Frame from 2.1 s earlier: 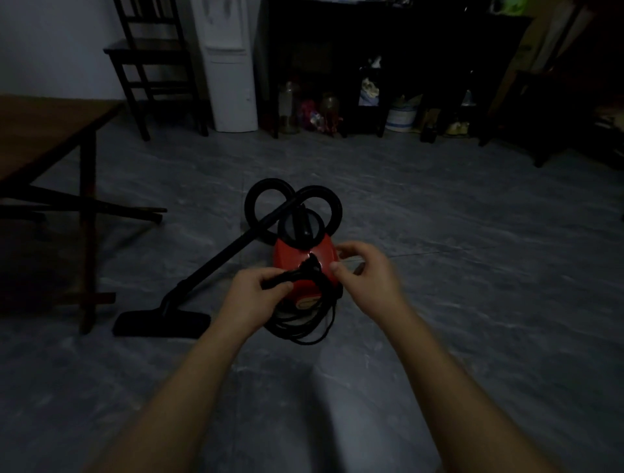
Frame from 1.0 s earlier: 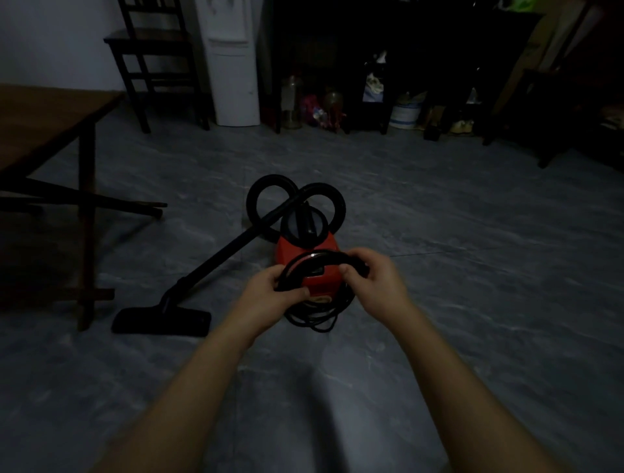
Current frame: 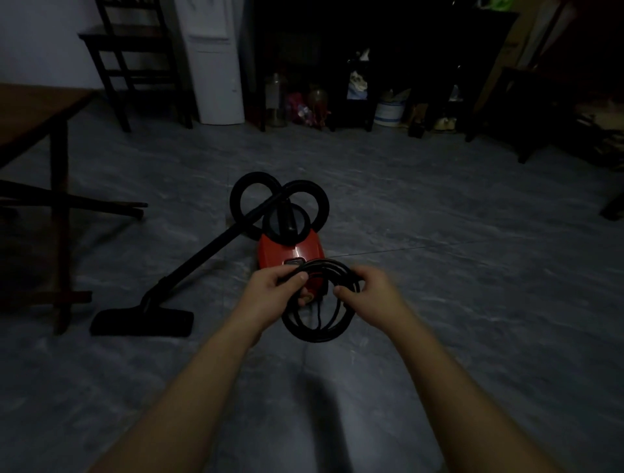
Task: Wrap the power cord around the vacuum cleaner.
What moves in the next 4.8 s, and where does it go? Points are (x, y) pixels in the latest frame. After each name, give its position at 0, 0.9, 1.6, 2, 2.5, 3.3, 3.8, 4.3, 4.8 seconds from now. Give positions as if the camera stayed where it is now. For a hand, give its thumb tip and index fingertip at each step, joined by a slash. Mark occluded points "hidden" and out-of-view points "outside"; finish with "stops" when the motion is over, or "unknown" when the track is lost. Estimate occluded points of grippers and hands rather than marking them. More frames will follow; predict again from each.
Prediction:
coiled black power cord: (319, 299) (331, 278) (286, 289) (291, 306) (296, 285) (296, 304) stops
left hand: (303, 275)/(311, 272) (315, 267)/(312, 249) (277, 263)/(279, 254) (282, 288)/(286, 276) (286, 273)/(285, 265) (282, 292)/(282, 286) (281, 296)/(280, 291) (284, 289)/(281, 289) (286, 290)/(280, 296)
right hand: (335, 287)/(335, 278) (355, 254)/(346, 251) (299, 273)/(298, 262) (306, 290)/(303, 284) (313, 269)/(313, 264) (311, 291)/(310, 283) (313, 292)/(313, 289) (313, 288)/(312, 288) (309, 288)/(312, 282)

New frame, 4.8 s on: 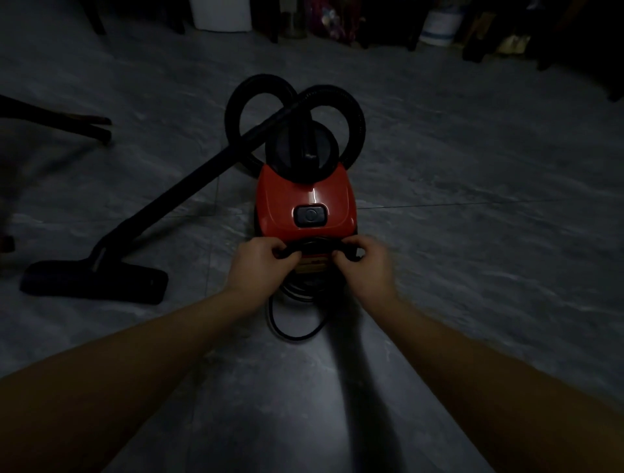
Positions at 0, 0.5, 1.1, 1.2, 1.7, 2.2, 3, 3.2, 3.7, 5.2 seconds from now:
coiled black power cord: (312, 272) (313, 273) (314, 279) (314, 279) (314, 280) (309, 279) (303, 274) (304, 276) (304, 275) (295, 272)
left hand: (299, 252)/(290, 261) (300, 254)/(293, 252) (300, 260)/(298, 249) (298, 258)/(296, 248) (307, 264)/(306, 237) (295, 269)/(290, 246) (286, 257)/(281, 250) (286, 266)/(282, 244) (279, 259)/(281, 243) (268, 256)/(273, 236)
right hand: (334, 251)/(338, 243) (342, 246)/(344, 243) (343, 252)/(342, 249) (343, 252)/(341, 250) (343, 252)/(337, 245) (336, 253)/(332, 248) (338, 252)/(334, 249) (338, 251)/(334, 249) (339, 252)/(334, 248) (326, 248)/(326, 252)

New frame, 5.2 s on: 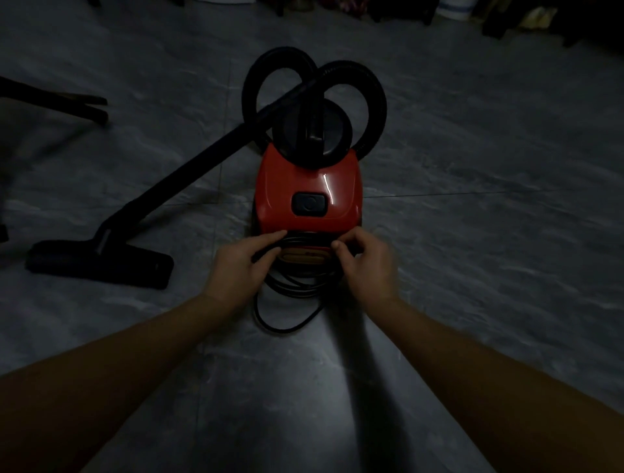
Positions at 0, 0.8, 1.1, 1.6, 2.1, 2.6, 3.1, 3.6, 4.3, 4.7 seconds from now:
left hand: (275, 249)/(280, 228) (282, 243)/(284, 229) (282, 242)/(285, 230) (281, 249)/(287, 229) (278, 242)/(288, 226) (279, 242)/(287, 226) (285, 238)/(289, 226) (289, 234)/(284, 230) (289, 232)/(282, 234) (285, 233)/(281, 241)
right hand: (336, 241)/(336, 246) (339, 236)/(340, 242) (340, 236)/(339, 241) (333, 242)/(338, 240) (334, 240)/(337, 238) (335, 237)/(334, 233) (335, 237)/(334, 232) (337, 230)/(336, 234) stops

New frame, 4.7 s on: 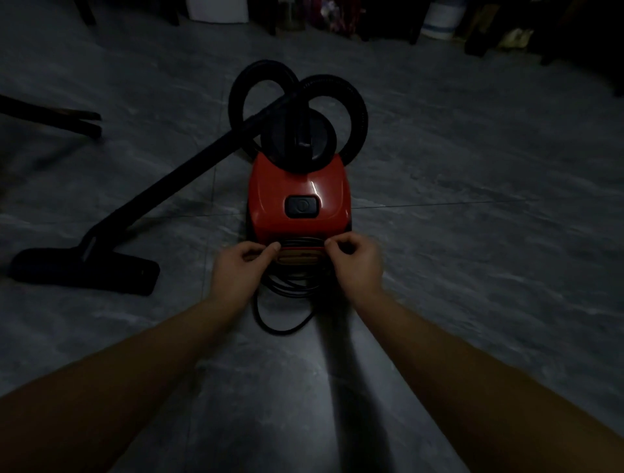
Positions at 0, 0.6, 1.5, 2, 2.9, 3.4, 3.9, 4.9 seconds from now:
left hand: (277, 244)/(273, 252) (281, 240)/(272, 252) (282, 239)/(274, 253) (289, 235)/(271, 248) (279, 250)/(275, 235) (279, 249)/(275, 235) (279, 247)/(274, 237) (277, 249)/(272, 240)
right hand: (328, 240)/(327, 243) (325, 239)/(327, 244) (327, 237)/(326, 241) (318, 234)/(326, 238) (312, 247)/(317, 231) (317, 241)/(320, 234) (317, 243)/(319, 235) (322, 243)/(325, 240)

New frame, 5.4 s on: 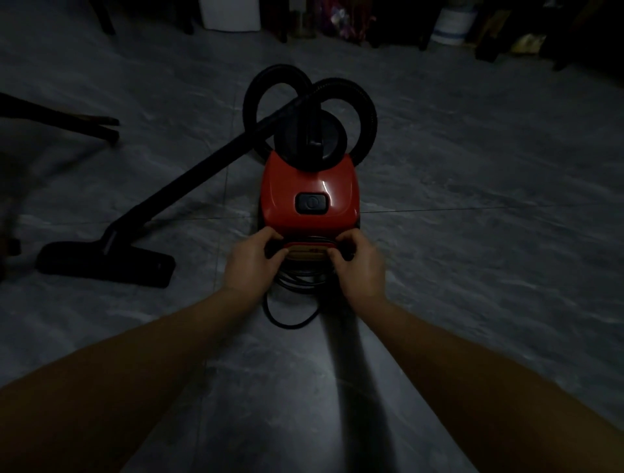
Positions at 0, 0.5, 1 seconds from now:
left hand: (284, 251)/(281, 240) (284, 269)/(280, 236) (283, 277)/(279, 235)
right hand: (332, 248)/(336, 239) (332, 269)/(341, 236) (332, 273)/(342, 234)

